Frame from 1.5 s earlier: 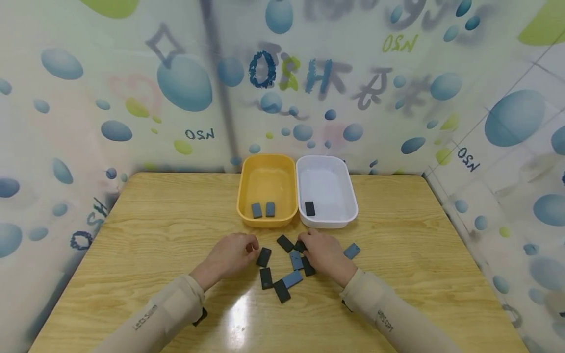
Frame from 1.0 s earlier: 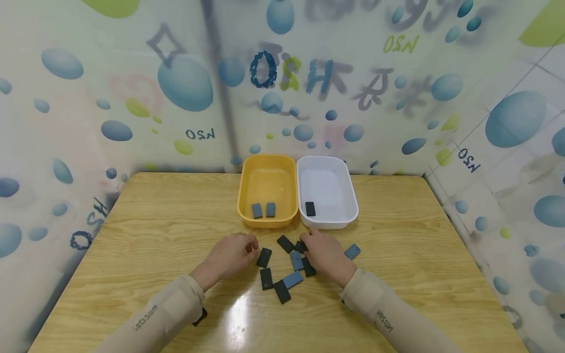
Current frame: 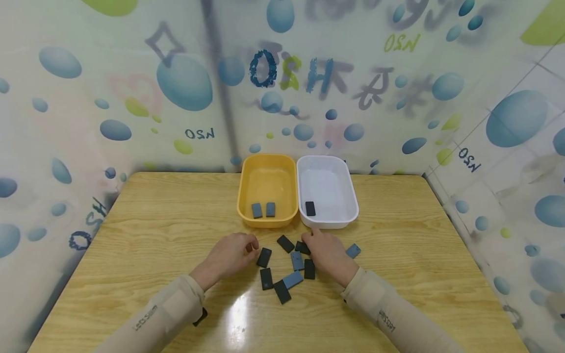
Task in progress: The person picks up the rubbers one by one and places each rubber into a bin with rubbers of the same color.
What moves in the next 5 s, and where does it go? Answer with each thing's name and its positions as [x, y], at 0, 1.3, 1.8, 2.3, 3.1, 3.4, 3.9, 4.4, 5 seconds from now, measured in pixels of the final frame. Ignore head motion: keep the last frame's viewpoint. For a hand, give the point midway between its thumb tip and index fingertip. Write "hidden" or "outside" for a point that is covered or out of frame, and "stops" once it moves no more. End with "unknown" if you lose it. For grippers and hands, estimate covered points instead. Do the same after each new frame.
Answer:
black rubber: [303, 247] [301, 247] [303, 247] [310, 244] [322, 229] [327, 220] [330, 208] [326, 202] [324, 203]
right hand: [304, 248] [299, 250] [302, 251] [309, 248] [321, 233] [326, 224] [328, 211] [321, 203] [319, 206]

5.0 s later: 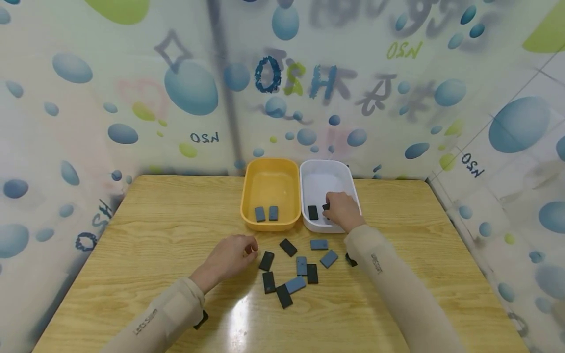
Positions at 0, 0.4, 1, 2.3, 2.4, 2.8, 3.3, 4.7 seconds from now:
left hand: [252, 254] [253, 254] [253, 255] [261, 256] [264, 257] [277, 262] [295, 278] [299, 286]
right hand: [322, 210] [321, 212] [321, 212] [327, 213] [327, 215] [320, 229] [318, 243] [317, 254]

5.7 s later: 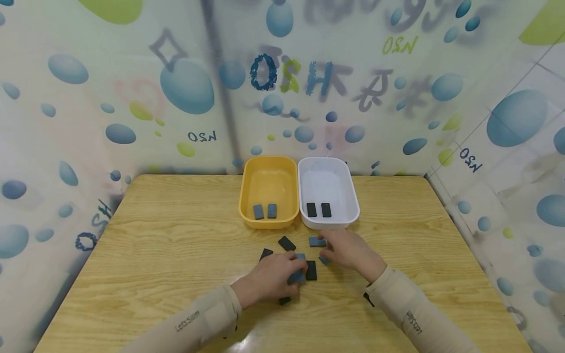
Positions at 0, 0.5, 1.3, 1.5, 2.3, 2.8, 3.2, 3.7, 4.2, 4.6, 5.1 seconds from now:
blue rubber: [296, 277] [295, 270] [288, 244] [284, 235] [276, 202] [279, 199] [283, 198] [286, 203] [288, 206] stops
left hand: [298, 280] [297, 272] [289, 247] [285, 238] [276, 204] [279, 201] [281, 200] [279, 208] stops

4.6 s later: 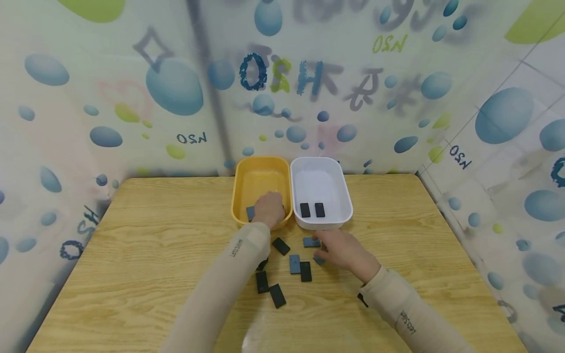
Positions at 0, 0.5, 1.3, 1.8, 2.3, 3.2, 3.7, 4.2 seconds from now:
left hand: [274, 211] [274, 209] [268, 208] [263, 218] [259, 233] [246, 251] [243, 257] [248, 259]

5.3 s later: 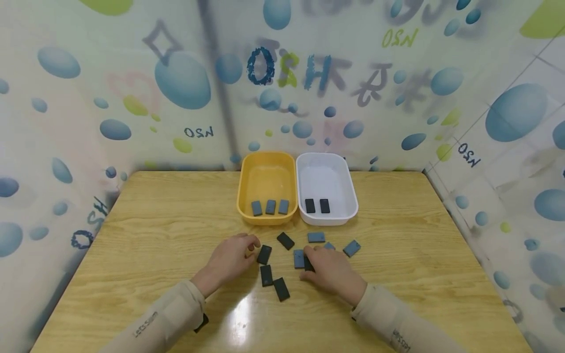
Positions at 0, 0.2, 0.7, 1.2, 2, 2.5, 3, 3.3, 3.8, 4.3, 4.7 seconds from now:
black rubber: [309, 263] [309, 262] [310, 261] [313, 257] [325, 231] [333, 214] [336, 198] [337, 195] [335, 199] hidden hidden
right hand: [299, 268] [300, 267] [305, 263] [307, 258] [317, 234] [326, 216] [330, 200] [330, 197] [331, 203] stops

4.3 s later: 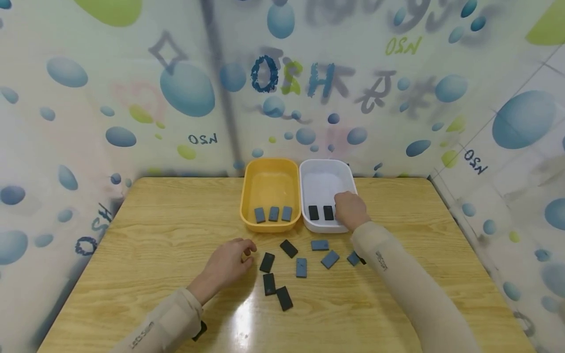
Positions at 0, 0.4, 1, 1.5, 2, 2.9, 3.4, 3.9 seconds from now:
left hand: [250, 256] [249, 256] [248, 256] [248, 255] [253, 255] [285, 256] [301, 260] [305, 262]
right hand: [334, 211] [335, 211] [335, 209] [337, 202] [333, 216] [326, 244] [327, 250] [326, 252]

